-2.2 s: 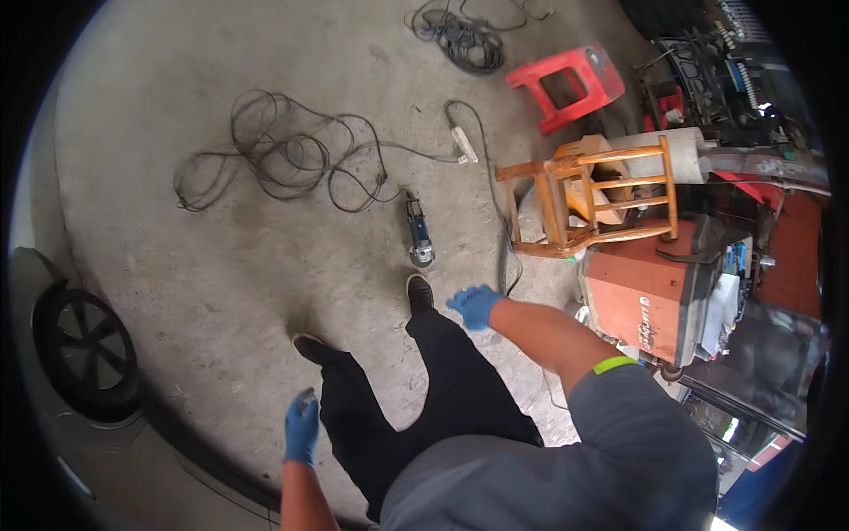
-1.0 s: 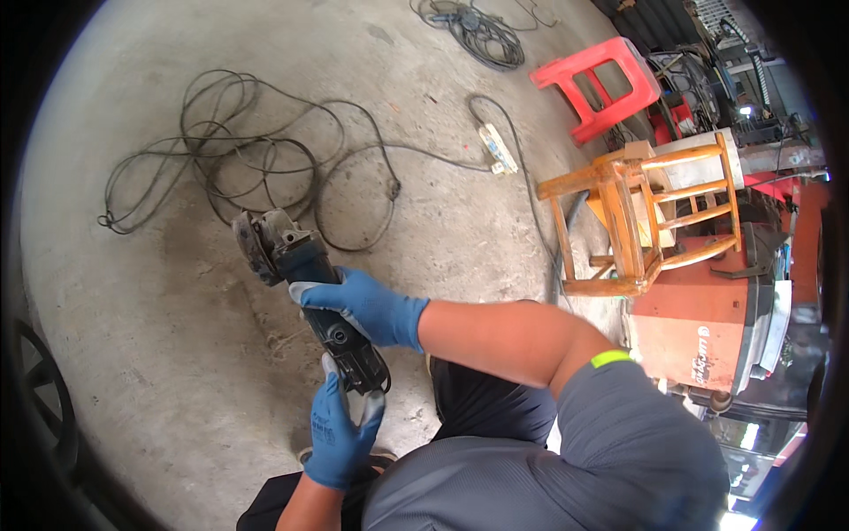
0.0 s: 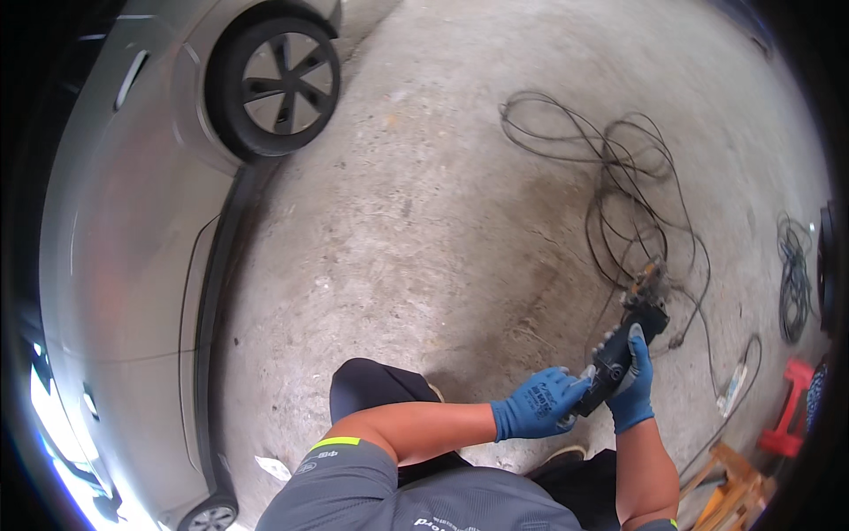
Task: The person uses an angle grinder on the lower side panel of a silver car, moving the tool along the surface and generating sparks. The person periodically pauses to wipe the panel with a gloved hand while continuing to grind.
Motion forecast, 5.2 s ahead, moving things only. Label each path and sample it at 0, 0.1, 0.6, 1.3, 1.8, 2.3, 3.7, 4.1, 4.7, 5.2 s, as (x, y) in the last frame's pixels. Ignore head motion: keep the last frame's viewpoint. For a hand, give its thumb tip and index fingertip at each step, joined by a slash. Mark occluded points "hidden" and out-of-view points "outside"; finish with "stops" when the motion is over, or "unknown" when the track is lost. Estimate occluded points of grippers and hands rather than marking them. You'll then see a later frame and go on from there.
corded angle grinder: (629, 340) (621, 345) (668, 389) (200, 260) (273, 214) (265, 221) (271, 216) (267, 218) (226, 221) (203, 208)
left hand: (568, 417)/(589, 379) (562, 418)/(583, 378) (598, 500)/(616, 423) (228, 361)/(237, 316) (133, 174)/(119, 155) (203, 169)/(200, 142) (146, 225)/(130, 203) (119, 292)/(96, 278) (229, 288)/(235, 252) (229, 281)/(202, 244)
right hand: (636, 331)/(620, 330) (630, 333)/(614, 333) (676, 381)/(662, 368) (213, 266)/(228, 251) (260, 201)/(272, 201) (257, 205)/(267, 206) (268, 205)/(280, 204) (266, 207)/(277, 207) (224, 204)/(237, 204) (179, 194)/(196, 190)

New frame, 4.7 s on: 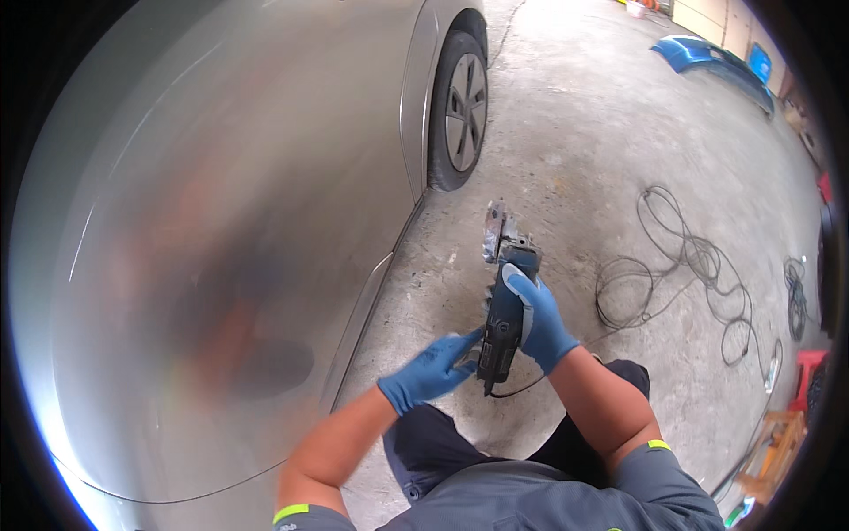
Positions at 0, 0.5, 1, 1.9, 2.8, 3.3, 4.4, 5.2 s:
corded angle grinder: (508, 292) (476, 271) (380, 266) (372, 261) stops
left hand: (474, 371)/(480, 326) (475, 363)/(453, 318) (441, 327)/(415, 291) (437, 317)/(416, 292) (435, 314)/(415, 288) stops
right hand: (510, 271)/(502, 269) (467, 246)/(465, 243) (377, 293)/(391, 249) (371, 284)/(384, 244) stops

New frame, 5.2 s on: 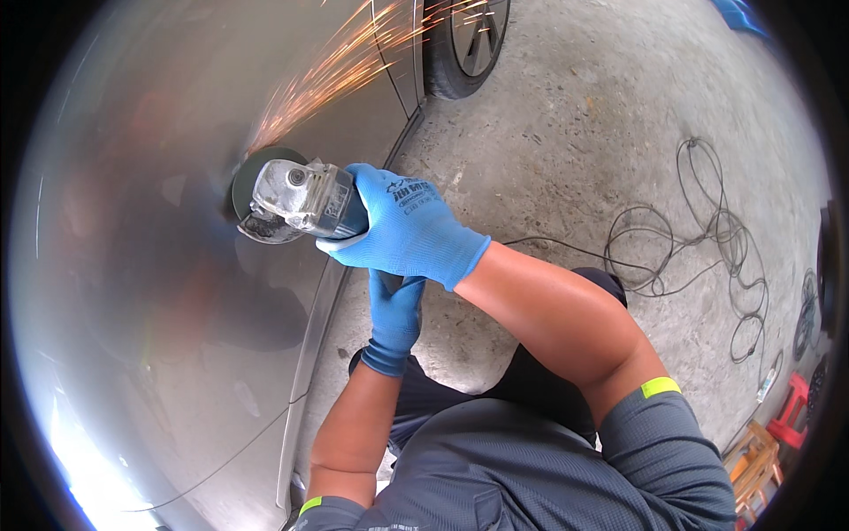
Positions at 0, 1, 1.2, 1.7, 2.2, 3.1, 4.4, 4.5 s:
corded angle grinder: (337, 206) (336, 201) (339, 194) (337, 191) (337, 196) (338, 189) stops
left hand: (420, 278)/(395, 235) (417, 271)/(393, 232) (418, 270)/(393, 229) (412, 269)/(389, 229) (411, 269)/(388, 230) (411, 267)/(378, 226) (405, 263)/(386, 224) (404, 263)/(385, 225)
right hand: (330, 246)/(353, 191) (331, 238)/(356, 188) (331, 235)/(357, 186) (331, 234)/(358, 187) (330, 236)/(353, 187) (332, 232)/(359, 190) stops

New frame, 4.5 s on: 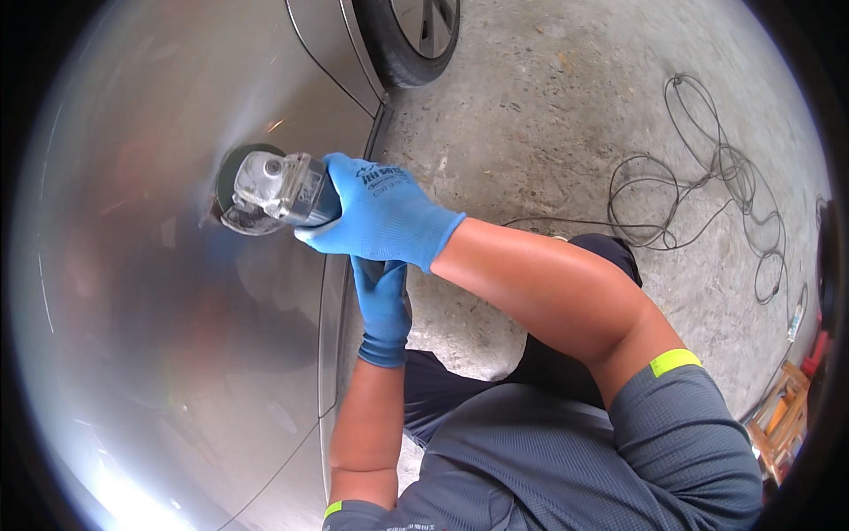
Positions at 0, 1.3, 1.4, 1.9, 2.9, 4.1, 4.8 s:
corded angle grinder: (312, 192) (428, 92) (435, 93) (431, 106) (350, 106) stops
left hand: (397, 258)/(371, 222) (238, 45)/outside (239, 30)/outside (341, 201)/(336, 154) (337, 148)/(349, 119) stops
right hand: (308, 238)/(332, 185) (399, 47)/(412, 60) (405, 39)/(413, 55) (395, 82)/(420, 77) (338, 142)/(367, 98) stops

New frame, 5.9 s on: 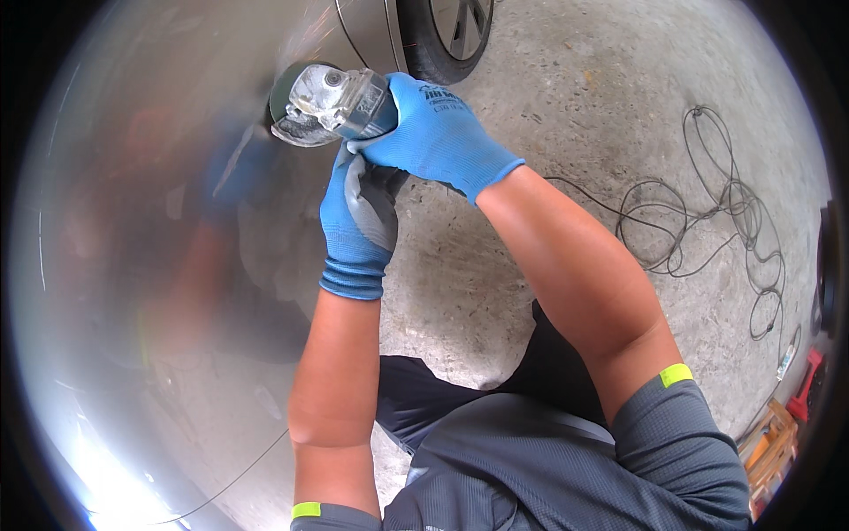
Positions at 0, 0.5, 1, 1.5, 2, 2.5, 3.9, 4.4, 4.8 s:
corded angle grinder: (367, 109) (367, 113) (365, 114) (363, 116) (358, 125) (361, 129) (356, 133) (351, 134) (346, 144)
left hand: (353, 154)/(364, 125) (351, 157)/(362, 127) (345, 159)/(365, 132) (347, 165)/(358, 134) (343, 170)/(357, 140) (344, 170)/(362, 142) (340, 176)/(354, 146) (334, 182)/(353, 152) (334, 187)/(342, 155)
right hand: (359, 145)/(389, 103) (357, 148)/(385, 105) (357, 150)/(383, 108) (352, 160)/(380, 111) (351, 162)/(379, 118) (354, 165)/(379, 117) (349, 169)/(374, 122) (346, 177)/(369, 126) (341, 182)/(364, 129)

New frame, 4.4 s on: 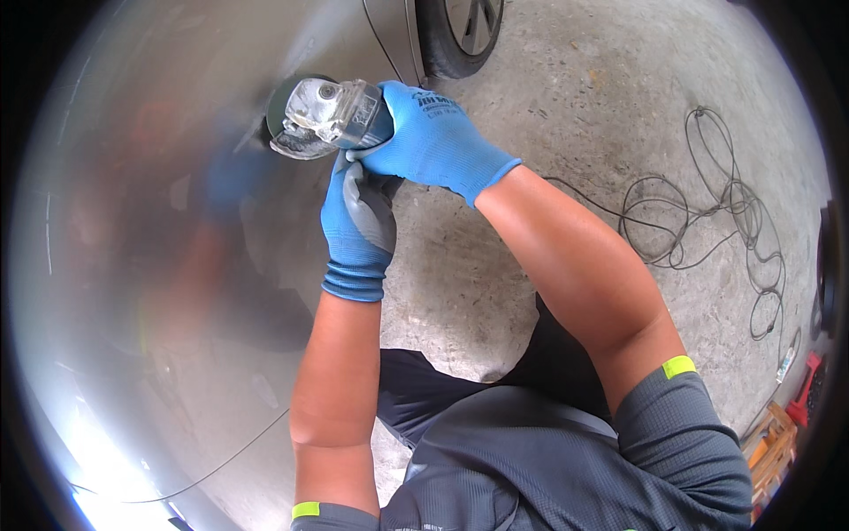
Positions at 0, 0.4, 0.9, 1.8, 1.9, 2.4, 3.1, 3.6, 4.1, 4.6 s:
corded angle grinder: (363, 118) (359, 127) (358, 129) (366, 224) (394, 239) (499, 166) (560, 170) (545, 171) (524, 179) (545, 198)
left hand: (346, 163)/(364, 136) (345, 169)/(353, 139) (340, 171)/(354, 144) (353, 265)/(364, 241) (373, 274)/(380, 249) (323, 281)/(337, 241) (339, 216)/(353, 173) (288, 369)/(304, 338) (316, 212)/(335, 161) (313, 305)/(328, 263)
right hand: (358, 158)/(381, 112) (353, 163)/(376, 113) (350, 168)/(374, 117) (363, 256)/(383, 208) (381, 259)/(402, 223) (481, 134)/(485, 134) (584, 103)/(563, 107) (584, 90)/(558, 92) (555, 95)/(534, 96) (568, 129)/(545, 123)

